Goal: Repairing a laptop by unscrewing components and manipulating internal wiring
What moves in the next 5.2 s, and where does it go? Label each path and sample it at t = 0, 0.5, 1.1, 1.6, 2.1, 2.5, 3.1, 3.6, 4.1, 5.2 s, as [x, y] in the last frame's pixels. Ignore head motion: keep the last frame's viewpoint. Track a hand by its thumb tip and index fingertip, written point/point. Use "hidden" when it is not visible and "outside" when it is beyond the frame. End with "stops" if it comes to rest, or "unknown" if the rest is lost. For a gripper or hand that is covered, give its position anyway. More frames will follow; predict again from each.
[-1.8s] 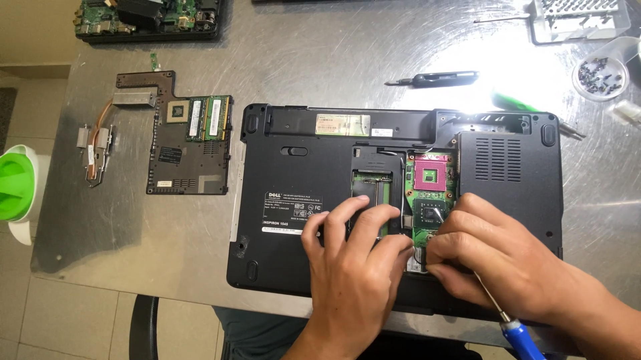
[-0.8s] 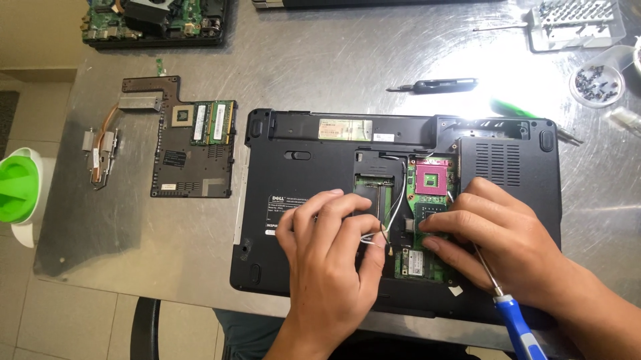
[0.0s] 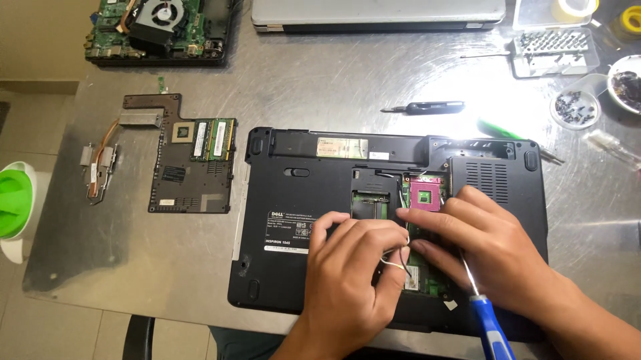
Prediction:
blue and grey screwdriver: [481, 304] [425, 247] [438, 236] [445, 233] [442, 226] [447, 242] [544, 212] [559, 196] [585, 188] [509, 196]
thin white antenna wires: [407, 234] [381, 205] [395, 166] [432, 197] [452, 190] [440, 198] [395, 244] [420, 252] [427, 252] [420, 235]
left hand: [401, 247]/[404, 245] [356, 228]/[377, 236] [384, 154]/[381, 148] [377, 165]/[378, 153] [375, 164]/[380, 156] [385, 177]/[386, 167] [384, 183]/[379, 169] [392, 260]/[387, 245] [394, 265]/[404, 260] [391, 269]/[397, 211]
right hand: [414, 239]/[401, 210] [377, 191]/[396, 185] [395, 175]/[416, 177] [399, 179]/[409, 178] [402, 166]/[413, 161] [401, 183]/[402, 167] [474, 117]/[499, 102] [483, 116]/[502, 94] [481, 124]/[492, 96] [496, 213]/[472, 205]

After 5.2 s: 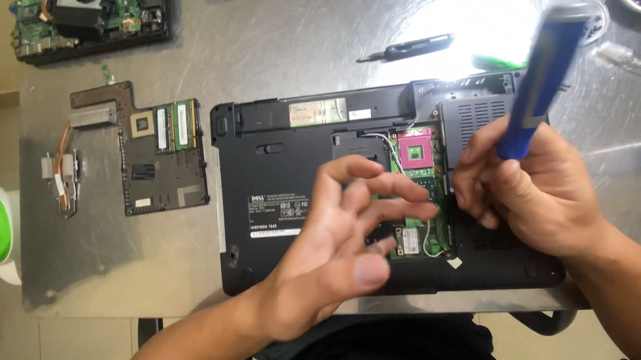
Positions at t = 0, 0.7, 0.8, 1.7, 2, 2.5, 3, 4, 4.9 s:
blue and grey screwdriver: [515, 143] [493, 207] [489, 208] [481, 221] [469, 225] [469, 240] [466, 235] [447, 238] [438, 240]
left hand: [380, 261]/[384, 183] [413, 301]/[396, 219] [407, 298]/[393, 215] [377, 283]/[377, 209] [397, 282]/[394, 219] [487, 294]/[511, 242] [488, 305]/[494, 243] [466, 284]/[444, 235] [343, 123]/[337, 110]
right hand: [502, 166]/[472, 158] [457, 224]/[462, 217] [456, 224]/[460, 219] [442, 238]/[444, 227] [433, 244]/[434, 231] [421, 233]/[421, 228] [418, 230]/[418, 218] [411, 241]/[411, 225] [416, 243]/[403, 230]

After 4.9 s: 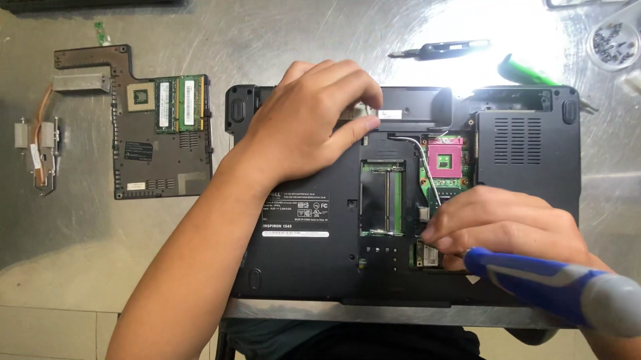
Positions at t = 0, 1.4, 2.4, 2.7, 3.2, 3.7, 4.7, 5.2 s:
blue and grey screwdriver: [481, 262] [485, 242] [487, 245] [485, 245] [492, 244] [486, 241] [508, 239] [508, 232]
right hand: [455, 262]/[440, 246] [452, 258]/[430, 236] [451, 258]/[433, 241] [448, 263]/[430, 239] [450, 259]/[432, 241] [446, 256]/[421, 230] [438, 255]/[420, 231] [442, 250]/[421, 225]

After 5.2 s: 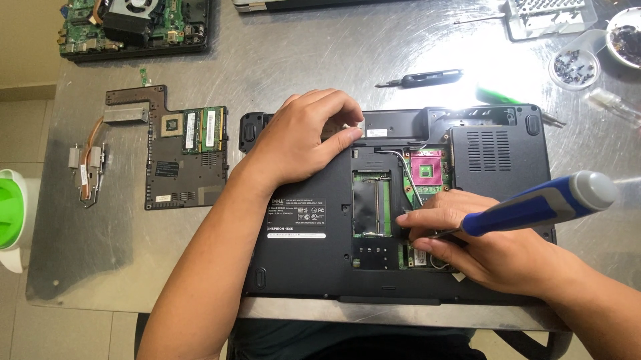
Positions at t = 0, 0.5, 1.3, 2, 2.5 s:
blue and grey screwdriver: [475, 224] [479, 218] [545, 242] [543, 234] [554, 228]
left hand: [359, 132]/[357, 126] [361, 137]/[359, 132] [382, 191]/[387, 169] [390, 198]/[386, 192] [376, 188]/[403, 175]
right hand: [421, 243]/[402, 221] [423, 241]/[404, 215] [444, 218]/[429, 203] [444, 218]/[426, 202] [451, 216]/[438, 194]

